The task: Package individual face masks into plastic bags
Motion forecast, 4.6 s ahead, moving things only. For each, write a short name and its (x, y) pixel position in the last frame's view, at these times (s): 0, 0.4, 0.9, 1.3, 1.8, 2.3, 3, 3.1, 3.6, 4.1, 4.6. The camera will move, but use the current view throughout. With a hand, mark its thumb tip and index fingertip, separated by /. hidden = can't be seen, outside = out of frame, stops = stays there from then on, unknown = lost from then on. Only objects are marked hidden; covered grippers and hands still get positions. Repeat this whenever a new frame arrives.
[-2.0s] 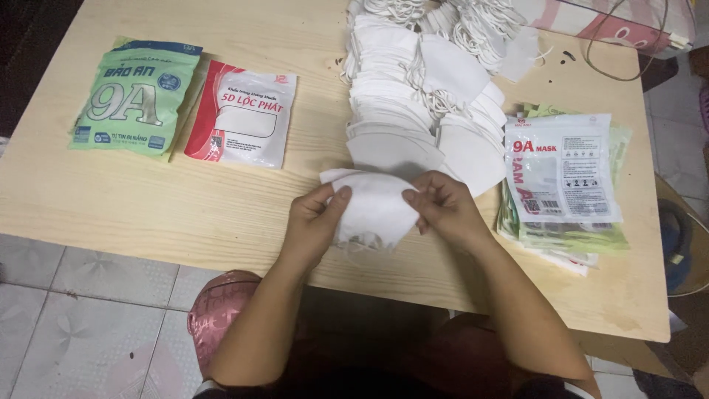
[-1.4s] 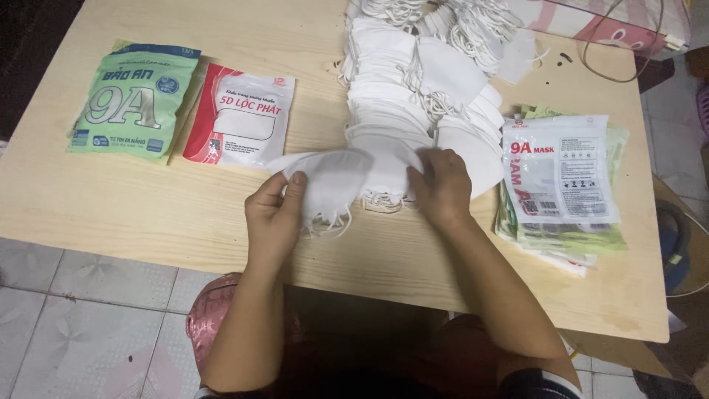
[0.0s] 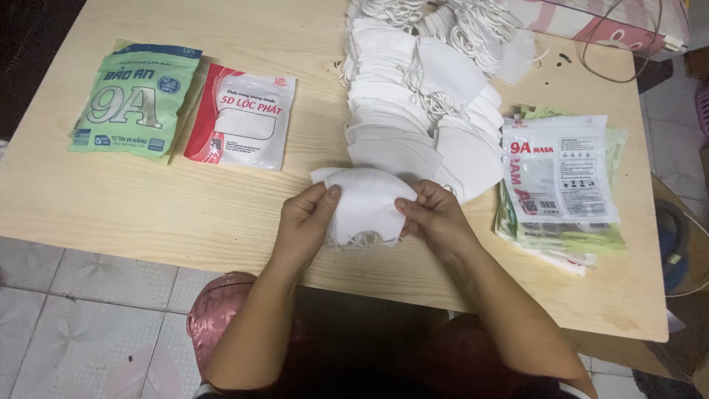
stack of white face masks: (366, 204) (341, 189) (341, 192) (337, 191) (345, 203) (363, 206) (362, 205) (355, 200) (354, 200) (345, 206) (365, 206)
white face mask: hidden hidden (400, 170) (396, 170) (383, 203) (373, 206) hidden hidden hidden hidden hidden
white face mask: hidden hidden hidden hidden hidden hidden hidden hidden (409, 159) (395, 192) (373, 205)
left hand: (331, 192)/(339, 187) (316, 179)/(322, 169) (310, 182)/(319, 174) (308, 179)/(315, 172) (325, 185)/(335, 179) (326, 190)/(337, 184) (334, 190)/(344, 183) (322, 187)/(331, 181) (323, 185)/(332, 177) (330, 186)/(339, 178) (333, 190)/(341, 182)
right hand: (398, 202)/(402, 200) (405, 178)/(413, 170) (413, 174)/(422, 161) (416, 172)/(423, 163) (412, 193)/(406, 186) (396, 203)/(398, 193) (397, 204)/(397, 193) (408, 183)/(416, 169) (436, 162)/(442, 156) (430, 180)/(429, 177) (401, 192)/(400, 193)

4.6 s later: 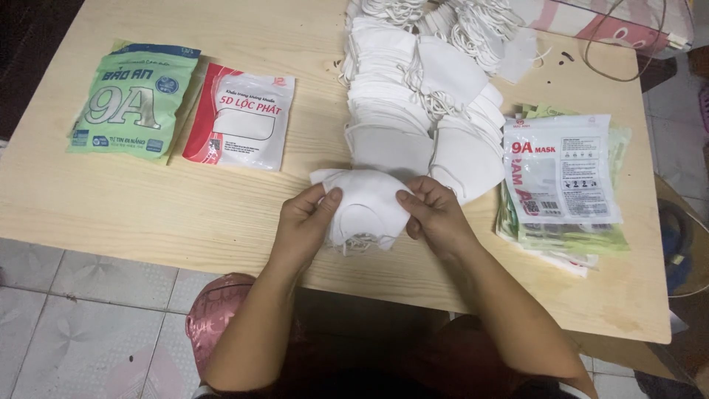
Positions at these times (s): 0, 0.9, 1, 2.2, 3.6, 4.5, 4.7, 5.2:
white face mask: hidden (420, 141) (429, 144) (378, 206) hidden hidden hidden hidden
white face mask: hidden hidden hidden hidden (402, 153) (381, 202) (377, 203) hidden
right hand: (402, 192)/(401, 193) (460, 145)/(465, 142) (470, 148)/(472, 144) (407, 194)/(409, 187) (444, 154)/(442, 149) (418, 189)/(415, 186) (412, 189)/(411, 187) (405, 192)/(405, 192)

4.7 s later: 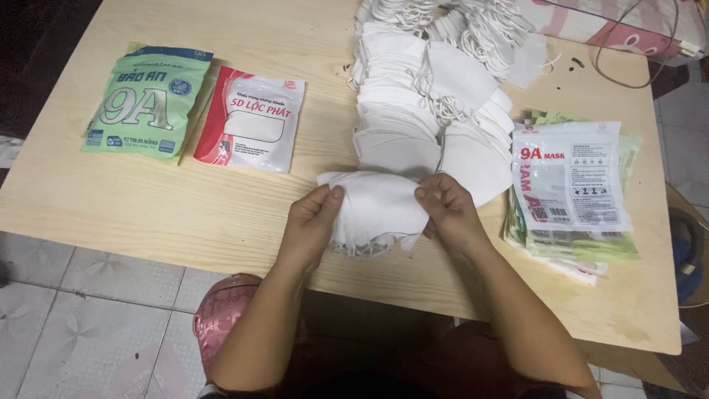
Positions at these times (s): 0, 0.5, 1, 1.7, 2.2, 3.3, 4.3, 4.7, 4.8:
stack of white face masks: (374, 209) (374, 212) (375, 211) (375, 211) (374, 212) (387, 224) (386, 216) (392, 222) (393, 223)
white face mask: hidden hidden (397, 154) (425, 148) (404, 208) hidden hidden hidden hidden
white face mask: hidden hidden hidden hidden hidden (392, 159) (414, 215) (403, 224) hidden
left hand: (335, 190)/(345, 185) (345, 196)/(352, 185) (347, 196)/(355, 187) (347, 195)/(356, 188) (346, 194)/(356, 191) (363, 211)/(371, 202) (351, 199)/(358, 192) (363, 202)/(370, 194) (365, 206)/(371, 195)
right hand: (419, 193)/(418, 190) (412, 195)/(411, 196) (414, 169)/(426, 136) (473, 142)/(478, 139) (441, 194)/(437, 190) (414, 165)/(421, 141) (440, 204)/(447, 202) (424, 209)/(428, 207) (420, 212)/(425, 209)

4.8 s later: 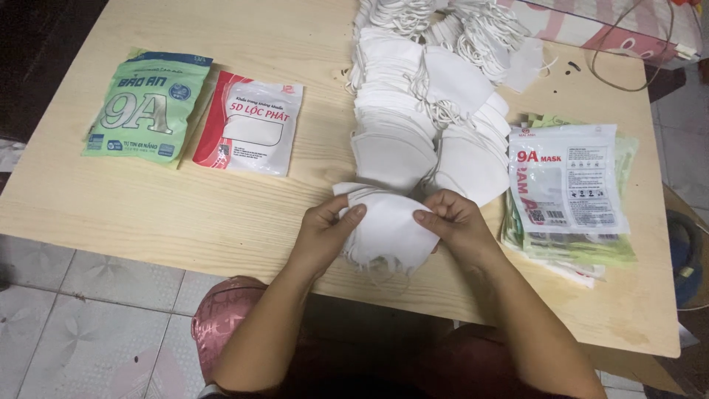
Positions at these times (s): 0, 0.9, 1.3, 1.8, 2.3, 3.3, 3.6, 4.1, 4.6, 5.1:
stack of white face masks: (390, 227) (381, 228) (382, 228) (383, 229) (382, 226) (387, 224) (389, 225) (384, 233) (390, 234) (331, 184)
white face mask: hidden (384, 164) (385, 164) (385, 165) (421, 151) (398, 224) hidden hidden hidden hidden
left hand: (362, 211)/(367, 199) (360, 209)/(367, 200) (361, 210)/(369, 201) (362, 210)/(369, 202) (358, 208)/(366, 199) (353, 202)/(363, 192) (368, 209)/(370, 193) (362, 209)/(371, 199) (386, 237)/(395, 207) (317, 197)/(325, 176)
right hand: (416, 216)/(422, 213) (414, 165)/(416, 161) (415, 167)/(419, 161) (409, 165)/(414, 156) (468, 147)/(468, 145) (415, 208)/(411, 206) (410, 210)/(406, 207) (393, 226)/(397, 203) (397, 213)/(398, 207) (405, 175)/(410, 159)

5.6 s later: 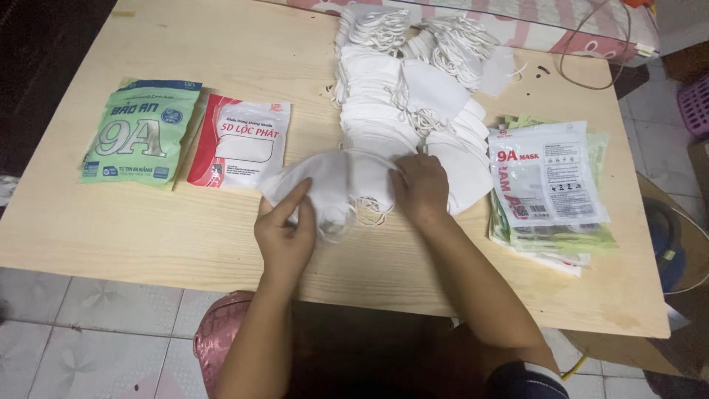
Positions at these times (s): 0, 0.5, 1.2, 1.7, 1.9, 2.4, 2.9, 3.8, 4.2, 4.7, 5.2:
stack of white face masks: (319, 188) (358, 192) (383, 193) (387, 197) (388, 203) (383, 222) (383, 215) (384, 222) (385, 221) (381, 213) (382, 213)
white face mask: (374, 177) (426, 180) (390, 193) hidden hidden hidden hidden hidden hidden hidden hidden
left hand: (306, 203)/(306, 183) (354, 181)/(354, 172) (359, 177)/(366, 174) (367, 183)/(368, 173) (369, 193)/(373, 180) (354, 195)/(367, 191) (347, 194)/(357, 190) (358, 202)/(370, 196) (360, 202)/(369, 192) (346, 188)/(353, 180) (348, 189)/(354, 180)
right hand: (394, 173)/(398, 165) (462, 170)/(473, 158) (415, 180)/(420, 166) (411, 187)/(409, 170) (408, 192)/(405, 176) (396, 208)/(395, 190) (411, 195)/(412, 191) (397, 206)/(402, 201) (406, 191)/(409, 185) (452, 179)/(469, 153) (453, 177)/(463, 156)

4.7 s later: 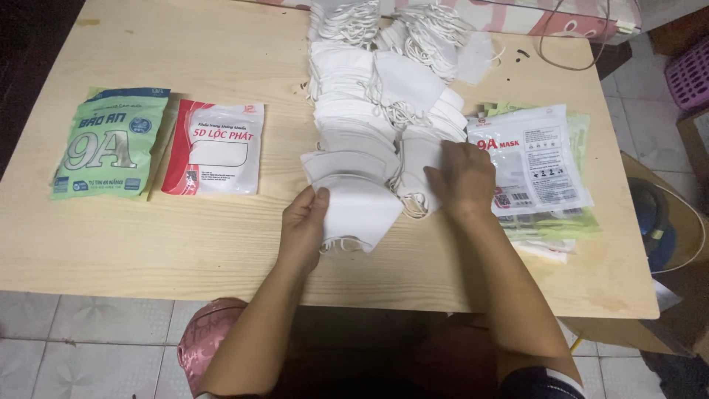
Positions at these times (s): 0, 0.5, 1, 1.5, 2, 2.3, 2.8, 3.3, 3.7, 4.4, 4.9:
white face mask: (422, 166) (422, 168) (425, 165) (376, 223) (373, 226) hidden hidden hidden hidden hidden hidden
white face mask: hidden hidden hidden hidden hidden hidden (423, 162) (430, 172) (374, 222) hidden hidden
left hand: (321, 189)/(328, 180) (323, 190)/(330, 180) (321, 190)/(329, 179) (328, 190)/(338, 182) (341, 198)/(348, 186) (330, 192)/(338, 182) (329, 191)/(337, 182) (328, 193)/(334, 183) (339, 196)/(346, 185) stops
right hand: (432, 171)/(447, 144) (433, 169)/(441, 148) (449, 154)/(448, 149) (373, 195)/(376, 190) (370, 197)/(373, 196) (419, 163)/(420, 150) (430, 174)/(443, 149) (439, 165)/(450, 153) (364, 198)/(370, 197) (390, 90)/(391, 53) (389, 98)/(403, 46)

